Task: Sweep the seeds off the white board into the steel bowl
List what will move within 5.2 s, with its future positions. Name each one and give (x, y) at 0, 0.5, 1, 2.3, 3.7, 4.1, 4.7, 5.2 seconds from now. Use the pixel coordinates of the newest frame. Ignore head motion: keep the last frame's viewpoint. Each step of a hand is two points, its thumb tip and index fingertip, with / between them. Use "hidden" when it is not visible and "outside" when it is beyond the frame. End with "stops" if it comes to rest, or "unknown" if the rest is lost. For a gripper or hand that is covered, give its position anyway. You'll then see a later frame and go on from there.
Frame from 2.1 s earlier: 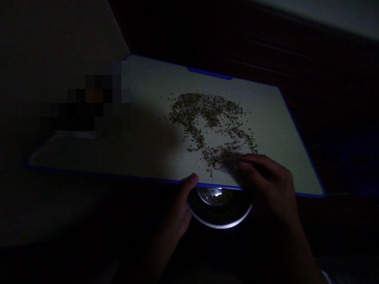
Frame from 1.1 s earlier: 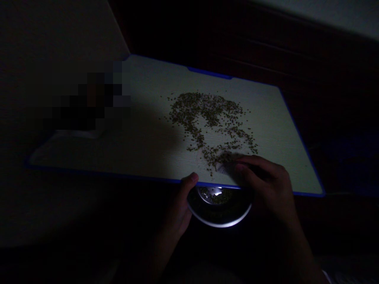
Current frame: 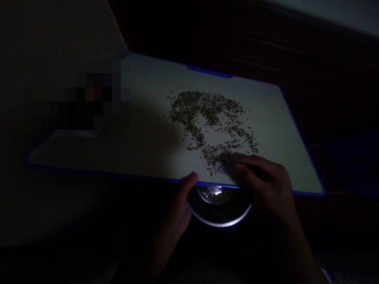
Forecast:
small clear plastic scraper: (227, 165) (227, 169) (228, 171) (226, 166) (225, 176) (223, 168) (222, 175) (220, 173)
right hand: (236, 168)/(232, 163) (235, 172)/(232, 167) (234, 174)/(231, 170) (234, 170)/(231, 164) (233, 177)/(230, 174) (232, 173)/(227, 167) (231, 178)/(227, 174) (231, 176)/(225, 170)

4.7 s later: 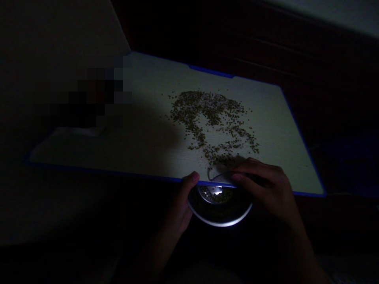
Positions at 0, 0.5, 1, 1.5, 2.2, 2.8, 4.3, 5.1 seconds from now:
small clear plastic scraper: (223, 174) (222, 172) (220, 175) (220, 176) (226, 159) (222, 164) (224, 164) (222, 172)
right hand: (233, 178)/(228, 174) (232, 176)/(227, 170) (227, 176)/(220, 170) (230, 176)/(225, 173) (235, 167)/(231, 162) (231, 170)/(227, 164) (233, 169)/(228, 163) (232, 175)/(225, 171)

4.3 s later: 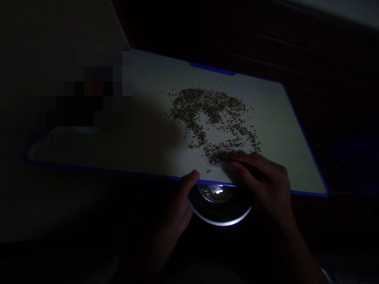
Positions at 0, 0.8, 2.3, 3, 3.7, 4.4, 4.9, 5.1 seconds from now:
small clear plastic scraper: (224, 163) (223, 170) (219, 167) (221, 178) (245, 156) (228, 159) (229, 128) (221, 132)
right hand: (234, 167)/(229, 162) (233, 174)/(226, 170) (230, 172)/(222, 168) (230, 180)/(226, 177) (256, 160)/(256, 157) (240, 162)/(232, 159) (240, 134)/(233, 128) (237, 140)/(226, 136)

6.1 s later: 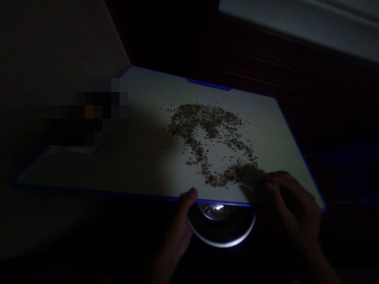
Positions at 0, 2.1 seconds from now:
small clear plastic scraper: (252, 184) (241, 191)
right hand: (265, 187)/(261, 185) (250, 195)/(246, 190)

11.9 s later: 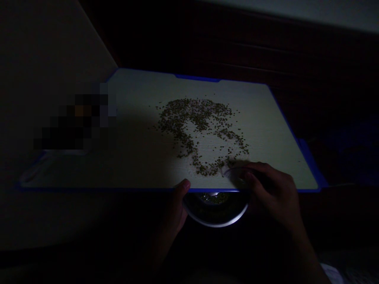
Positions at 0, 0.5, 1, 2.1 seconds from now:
small clear plastic scraper: (236, 170) (232, 179) (233, 183) (232, 156)
left hand: (188, 178)/(186, 167) (183, 186)/(183, 174) (186, 181)/(179, 172) (188, 178)/(190, 169)
right hand: (245, 175)/(240, 169) (244, 182)/(237, 177) (245, 184)/(239, 181) (242, 162)/(237, 156)

